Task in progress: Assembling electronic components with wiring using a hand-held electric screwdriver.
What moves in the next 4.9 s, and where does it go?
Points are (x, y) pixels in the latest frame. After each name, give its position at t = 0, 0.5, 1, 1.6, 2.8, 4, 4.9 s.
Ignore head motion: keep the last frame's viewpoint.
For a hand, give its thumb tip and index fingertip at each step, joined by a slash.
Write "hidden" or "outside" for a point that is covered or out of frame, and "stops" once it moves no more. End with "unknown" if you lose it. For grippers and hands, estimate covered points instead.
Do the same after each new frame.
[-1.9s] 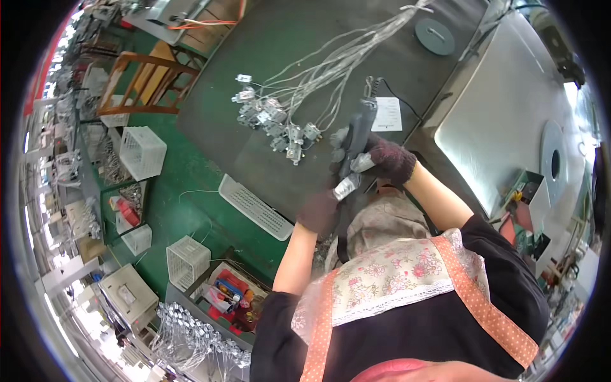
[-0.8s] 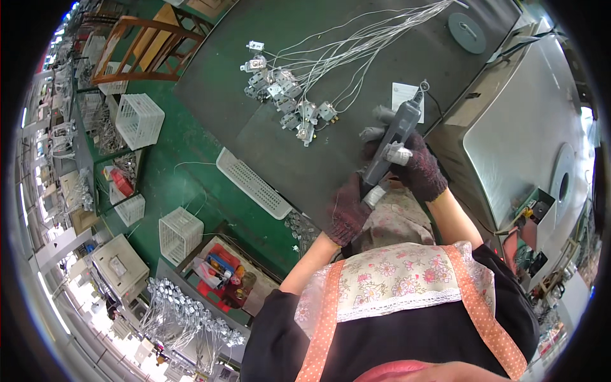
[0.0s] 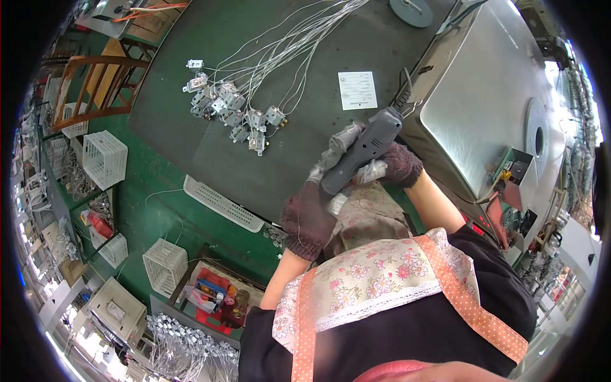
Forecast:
dark grey electric screwdriver: (363, 150) (379, 147) (409, 77) (381, 70) (377, 125) (339, 93) (397, 103)
metal thermostat with capillary wire: (257, 141) (257, 141) (257, 141) (257, 141) (311, 171) (327, 173) (327, 173)
metal thermostat with capillary wire: (274, 117) (274, 117) (274, 117) (274, 117) (274, 117) (274, 117) (314, 146)
left hand: (344, 193)/(321, 170) (351, 192)/(347, 169) (270, 142)/(242, 143) (224, 142)/(197, 134) (322, 172)/(311, 159) (313, 155)/(294, 133) (312, 135)/(320, 124)
right hand: (371, 183)/(340, 152) (386, 170)/(352, 142) (423, 85)/(400, 48) (361, 93)/(355, 67) (337, 150)/(333, 127) (313, 119)/(315, 98) (356, 119)/(351, 106)

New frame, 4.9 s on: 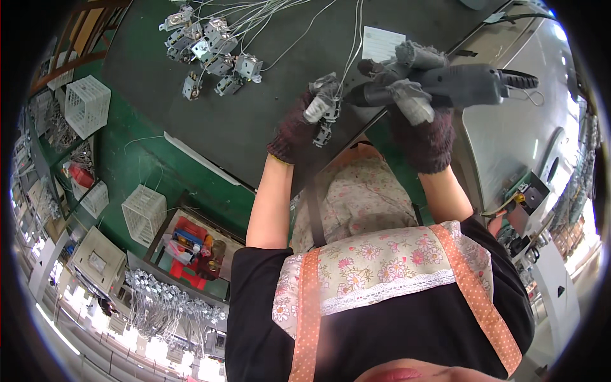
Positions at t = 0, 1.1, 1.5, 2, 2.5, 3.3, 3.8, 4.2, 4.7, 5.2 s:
dark grey electric screwdriver: (439, 88) (424, 109) (429, 102) (427, 93) (370, 49) (382, 46) (366, 88) (364, 86) (359, 60) (368, 49)
metal thermostat with capillary wire: (228, 85) (228, 85) (228, 85) (228, 85) (228, 85) (287, 112) (302, 114) (304, 111) (303, 110) (335, 132)
left hand: (327, 95)/(336, 83) (318, 86)/(340, 90) (316, 83)/(338, 87) (315, 85)/(337, 89) (303, 98)/(284, 87) (307, 113)/(281, 100) (312, 126)/(297, 112) (314, 122)/(298, 110) (319, 117)/(303, 101) (268, 108)/(262, 101)
right hand: (389, 92)/(385, 75) (401, 104)/(384, 68) (371, 103)/(372, 77) (408, 86)/(383, 56) (332, 68)/(339, 43) (344, 65)/(348, 43) (331, 94)/(324, 80) (318, 102)/(319, 74) (339, 67)/(334, 41) (339, 64)/(340, 51)

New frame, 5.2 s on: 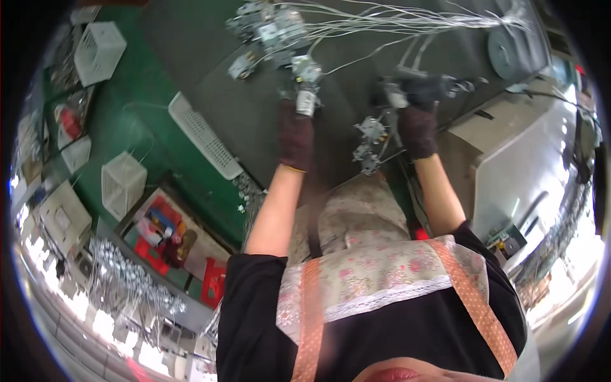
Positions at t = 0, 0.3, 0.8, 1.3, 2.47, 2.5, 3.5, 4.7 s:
dark grey electric screwdriver: (420, 90) (432, 91) (436, 126) (418, 128) (421, 94) (421, 95) (430, 109) (411, 125)
metal thermostat with capillary wire: (306, 70) (327, 76) (343, 124) (342, 124) (362, 139) (362, 141) (362, 141) hidden
metal thermostat with capillary wire: hidden hidden (319, 64) (319, 64) (319, 64) (319, 64) hidden (336, 123)
left hand: (305, 106)/(299, 97) (314, 64)/(317, 64) (344, 130)/(334, 116) (344, 131)/(335, 120) (364, 144)/(360, 122) (362, 141)/(358, 118) (354, 137)/(359, 108) (331, 141)/(328, 111)
right hand: (391, 92)/(396, 81) (399, 92)/(410, 78) (395, 126)/(397, 109) (376, 127)/(390, 105) (382, 94)/(391, 82) (384, 93)/(393, 81) (394, 104)/(407, 89) (366, 124)/(378, 103)

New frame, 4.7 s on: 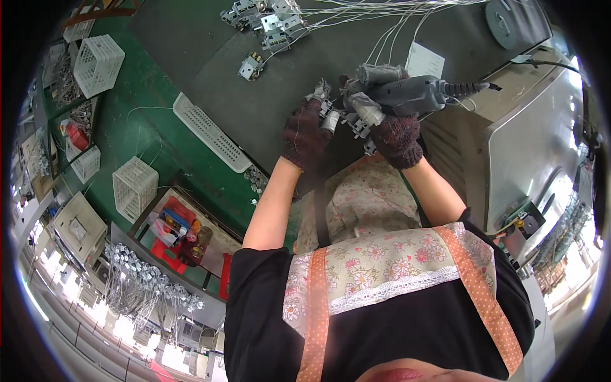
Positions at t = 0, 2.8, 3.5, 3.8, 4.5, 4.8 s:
dark grey electric screwdriver: (401, 96) (336, 62) (350, 56) (349, 50) (421, 67) (395, 67)
metal thermostat with capillary wire: (251, 67) (290, 101) hidden hidden (312, 98) (307, 98)
left hand: (326, 128)/(319, 98) (292, 107)/(272, 96) (402, 76)/(395, 61) (408, 74)/(405, 63) (300, 93)/(313, 87) (293, 90)/(307, 86)
right hand: (354, 102)/(362, 79) (322, 77)/(325, 68) (329, 70)/(341, 49) (331, 68)/(342, 44) (378, 73)/(386, 52) (339, 75)/(350, 54)

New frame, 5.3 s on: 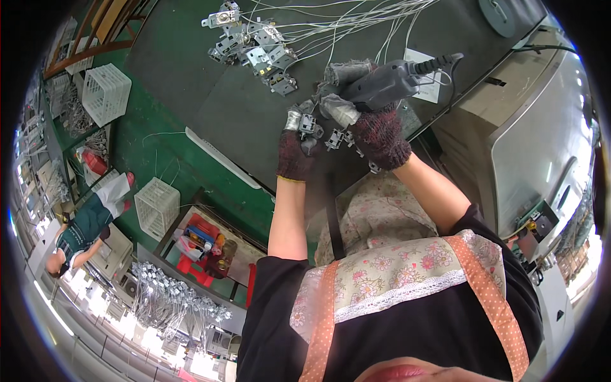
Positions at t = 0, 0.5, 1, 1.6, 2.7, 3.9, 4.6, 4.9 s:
dark grey electric screwdriver: (375, 88) (381, 66) (390, 71) (405, 91) (387, 52) (377, 78) (381, 91) (397, 92)
metal thermostat with capillary wire: (307, 123) (310, 123) (340, 127) (340, 127) (340, 127) hidden hidden hidden
metal thermostat with capillary wire: (283, 83) (283, 83) (280, 84) (322, 110) (325, 110) hidden hidden hidden
metal thermostat with capillary wire: hidden hidden hidden (292, 61) (292, 61) (327, 100) (337, 106) (326, 91)
left hand: (293, 111)/(307, 104) (295, 114)/(309, 106) (299, 93)/(260, 85) (329, 124)/(316, 102) (329, 116)/(317, 99) (310, 105)/(301, 99) (341, 108)/(326, 96) (320, 92)/(318, 79)
right hand: (323, 105)/(331, 79) (330, 83)/(338, 58) (349, 82)/(355, 63) (351, 99)/(354, 76) (345, 72)/(349, 53) (351, 87)/(353, 78) (354, 100)/(358, 79) (366, 107)/(371, 88)

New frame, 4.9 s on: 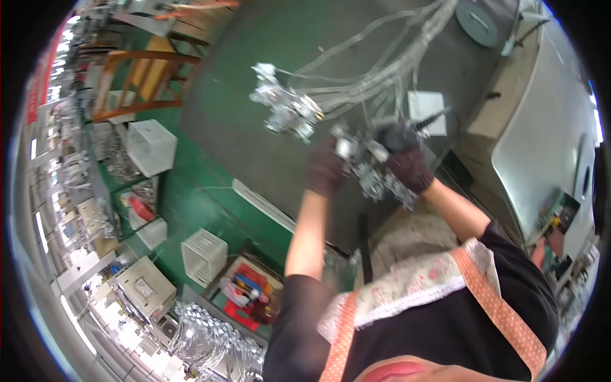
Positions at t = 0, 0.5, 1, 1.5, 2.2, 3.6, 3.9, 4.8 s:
dark grey electric screwdriver: (397, 137) (421, 127) (419, 130) (410, 123) (407, 156) (390, 121) (389, 120) (382, 165)
metal thermostat with capillary wire: hidden hidden hidden hidden hidden (278, 128) (276, 135) (341, 174)
left hand: (344, 149)/(342, 138) (345, 150)/(360, 146) (345, 149)/(359, 144) (347, 150)/(358, 144) (347, 148)/(362, 142) (299, 139)/(265, 134) (290, 137)/(261, 121) (350, 178)/(326, 171)
right hand: (377, 154)/(377, 138) (385, 139)/(390, 121) (380, 140)/(383, 119) (376, 134)/(379, 118) (368, 175)/(371, 149) (364, 138)/(366, 119) (361, 139)/(363, 120) (353, 169)/(352, 154)

